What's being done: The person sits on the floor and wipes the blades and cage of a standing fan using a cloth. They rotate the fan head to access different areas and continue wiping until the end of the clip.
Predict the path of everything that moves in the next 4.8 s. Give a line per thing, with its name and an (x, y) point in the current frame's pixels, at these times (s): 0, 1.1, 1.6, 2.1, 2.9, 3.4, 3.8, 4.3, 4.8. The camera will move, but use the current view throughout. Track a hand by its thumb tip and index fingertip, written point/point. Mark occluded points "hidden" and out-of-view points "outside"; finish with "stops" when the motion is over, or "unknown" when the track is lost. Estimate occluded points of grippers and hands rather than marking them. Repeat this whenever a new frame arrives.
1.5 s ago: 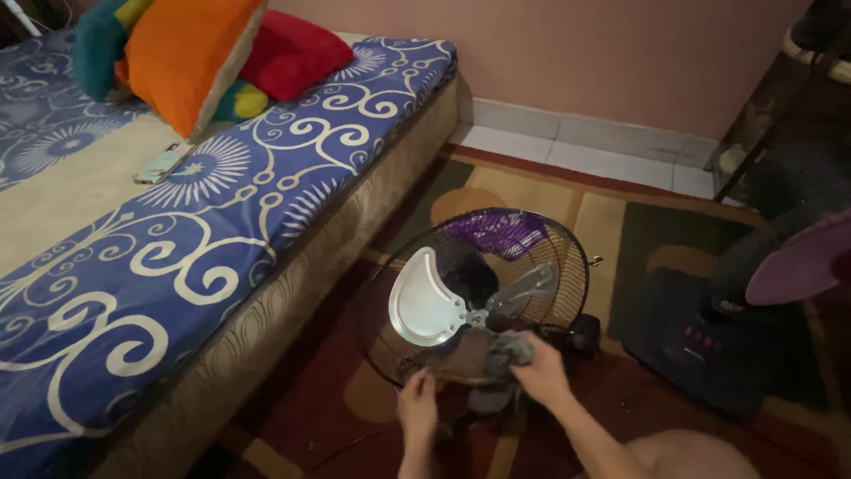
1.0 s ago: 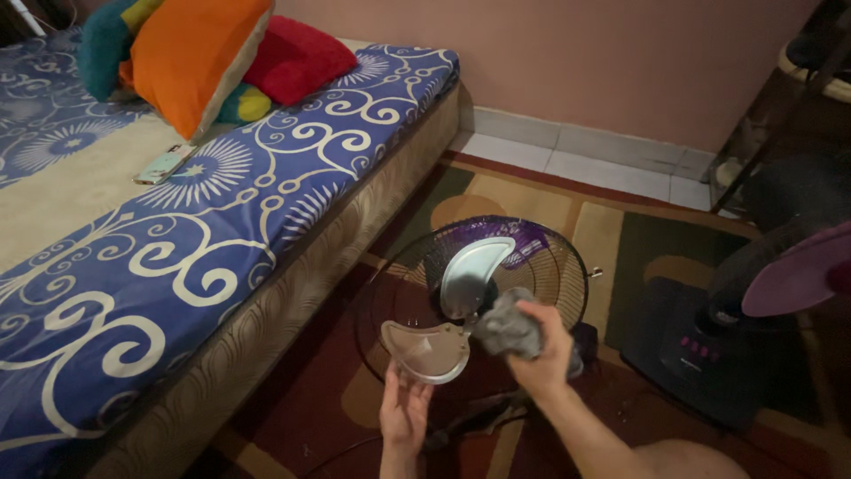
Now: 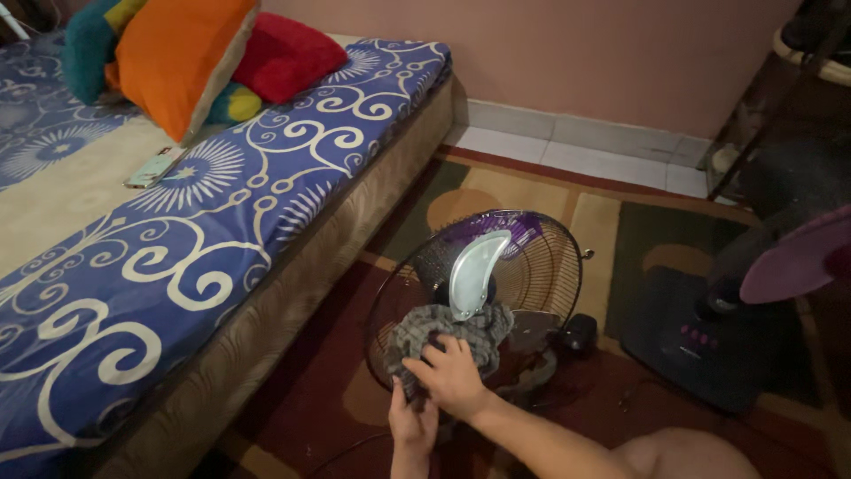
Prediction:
gray cloth: (445, 333) (425, 338) (433, 362) (423, 348) (432, 326) (432, 336) (436, 347) (431, 353) (444, 375)
left hand: (396, 379)/(417, 363) (411, 378)/(423, 369) (420, 381)/(411, 366) (418, 377)/(414, 359) (387, 376)/(409, 352) (386, 380)/(409, 359) (384, 381)/(407, 361) (394, 376)/(410, 358) (405, 374)/(411, 367)
right hand: (423, 376)/(409, 359) (429, 381)/(417, 360) (454, 397)/(475, 354) (439, 380)/(443, 332) (416, 365)/(401, 327) (422, 372)/(403, 338) (427, 407)/(412, 362) (432, 385)/(415, 363) (444, 401)/(437, 376)

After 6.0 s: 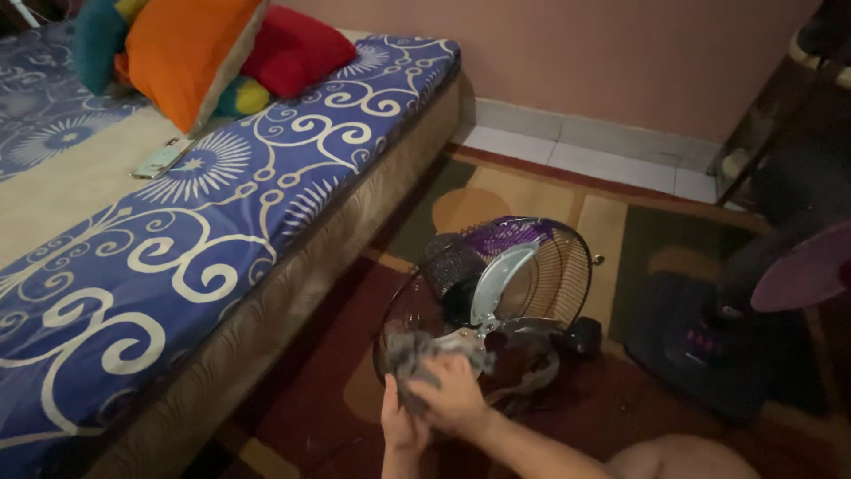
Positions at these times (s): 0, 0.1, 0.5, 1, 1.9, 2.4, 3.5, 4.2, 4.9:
gray cloth: (428, 359) (428, 360) (428, 358) (432, 347) (477, 289) (417, 353) (427, 360) (429, 384) (463, 310)
left hand: (388, 373)/(415, 357) (389, 373)/(416, 358) (389, 376)/(413, 358) (390, 372)/(413, 357) (416, 375)/(400, 370) (383, 374)/(406, 349) (380, 382)/(408, 357) (377, 380)/(407, 364) (405, 370)/(425, 366)
right hand: (410, 399)/(405, 374) (417, 401)/(406, 386) (422, 394)/(407, 373) (428, 380)/(413, 360) (471, 297)/(487, 279) (415, 384)/(403, 359) (417, 392)/(405, 364) (427, 415)/(410, 392) (469, 344)/(467, 310)

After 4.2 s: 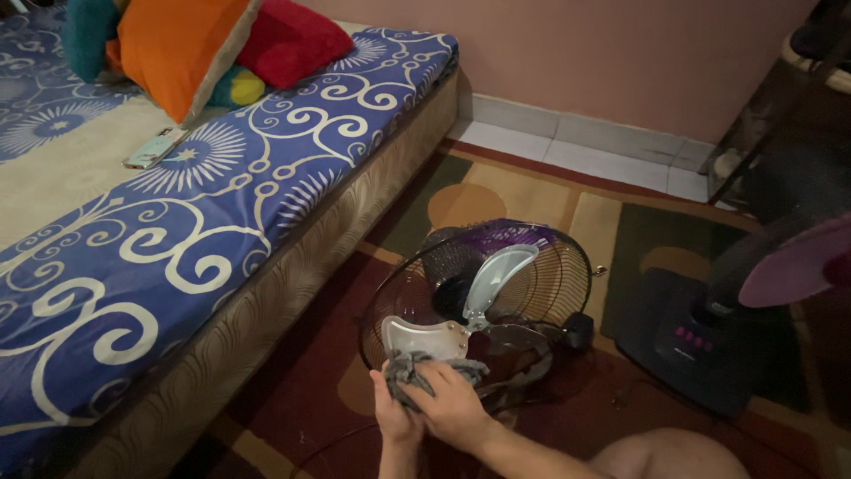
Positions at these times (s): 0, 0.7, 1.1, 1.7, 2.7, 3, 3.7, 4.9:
gray cloth: (423, 375) (457, 302) (412, 330) (408, 327) (420, 360) (548, 279) (510, 274) (480, 366)
left hand: (371, 372)/(402, 357) (399, 363)/(419, 358) (381, 367)/(408, 346) (374, 370)/(404, 343) (378, 369)/(407, 350) (401, 364)/(407, 354) (408, 364)/(414, 356) (371, 367)/(372, 352)
right hand: (421, 406)/(405, 383) (463, 336)/(461, 302) (410, 361)/(404, 338) (398, 351)/(385, 326) (416, 386)/(404, 369) (525, 294)/(549, 282) (473, 297)/(511, 267) (446, 363)/(442, 346)

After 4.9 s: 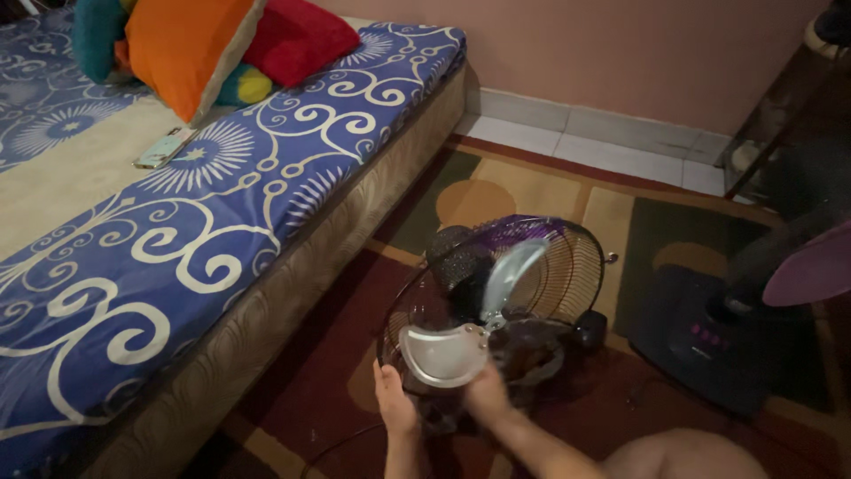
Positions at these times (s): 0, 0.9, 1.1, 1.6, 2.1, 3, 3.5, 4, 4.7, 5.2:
gray cloth: (495, 366) (403, 337) (443, 402) (588, 277) (431, 254) (539, 226) (626, 235) (546, 336) (571, 318) (538, 308)
black wire-cage fan with silver blades: (492, 315) (493, 309) (489, 316) (488, 316) (490, 320) (507, 312) (512, 313) (508, 307) stops
left hand: (384, 364)/(385, 349) (379, 366)/(396, 342) (380, 366)/(393, 344) (382, 363)/(390, 348) (381, 364)/(384, 348) (515, 233)/(486, 223) (490, 224)/(457, 230) (485, 212)/(451, 227) (486, 203)/(445, 214) (489, 201)/(446, 211)
right hand: (459, 362)/(456, 345) (400, 352)/(399, 321) (451, 387)/(433, 364) (593, 277)/(616, 262) (450, 268)/(424, 255) (537, 246)/(543, 207) (641, 239)/(634, 234) (562, 302)/(537, 311) (556, 323)/(566, 302) (519, 335)/(525, 311)

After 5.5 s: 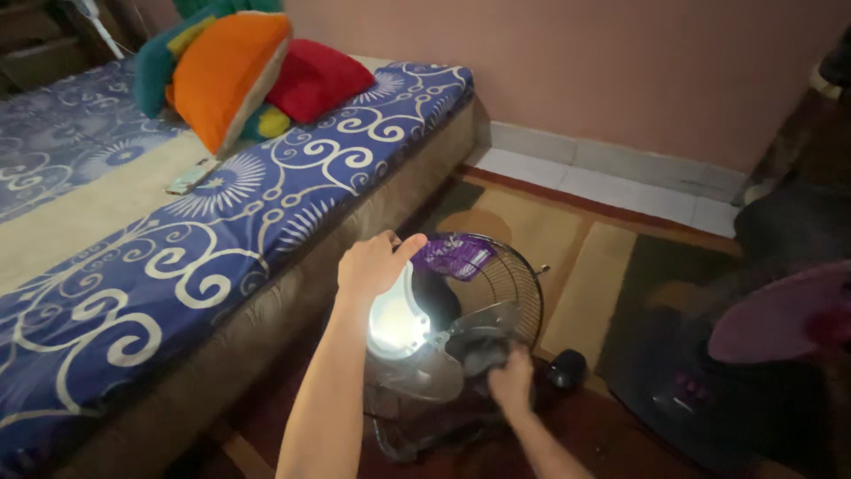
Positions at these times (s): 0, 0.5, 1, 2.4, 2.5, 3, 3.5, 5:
gray cloth: (487, 353) (491, 301) hidden (488, 319) (485, 318) (472, 362) (501, 290) (437, 273)
left hand: (421, 238)/(394, 243) (411, 245)/(399, 251) (409, 247)/(400, 252) (335, 394)/(381, 365) (335, 396)/(375, 366) (340, 390)/(374, 366) (332, 386)/(365, 364) (337, 386)/(373, 367)
right hand: (501, 365)/(509, 338) (481, 294)/(501, 281) (358, 371)/(352, 354) (466, 336)/(473, 322) (461, 335)/(465, 323) (450, 374)/(453, 364) (502, 293)/(511, 280) (416, 304)/(422, 285)

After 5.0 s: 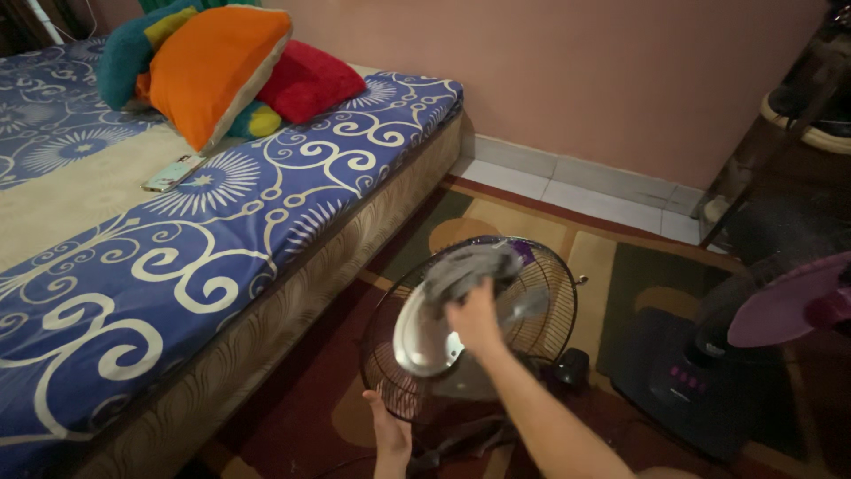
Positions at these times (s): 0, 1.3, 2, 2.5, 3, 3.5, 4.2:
gray cloth: (469, 273) (510, 300) (525, 331) (425, 420) (400, 305) (416, 416) (506, 283)
right hand: (450, 303)/(454, 284) (492, 328)/(485, 321) (523, 358)/(518, 332) (427, 407)/(415, 378) (375, 336)/(392, 304) (440, 427)/(434, 409) (496, 287)/(527, 264)

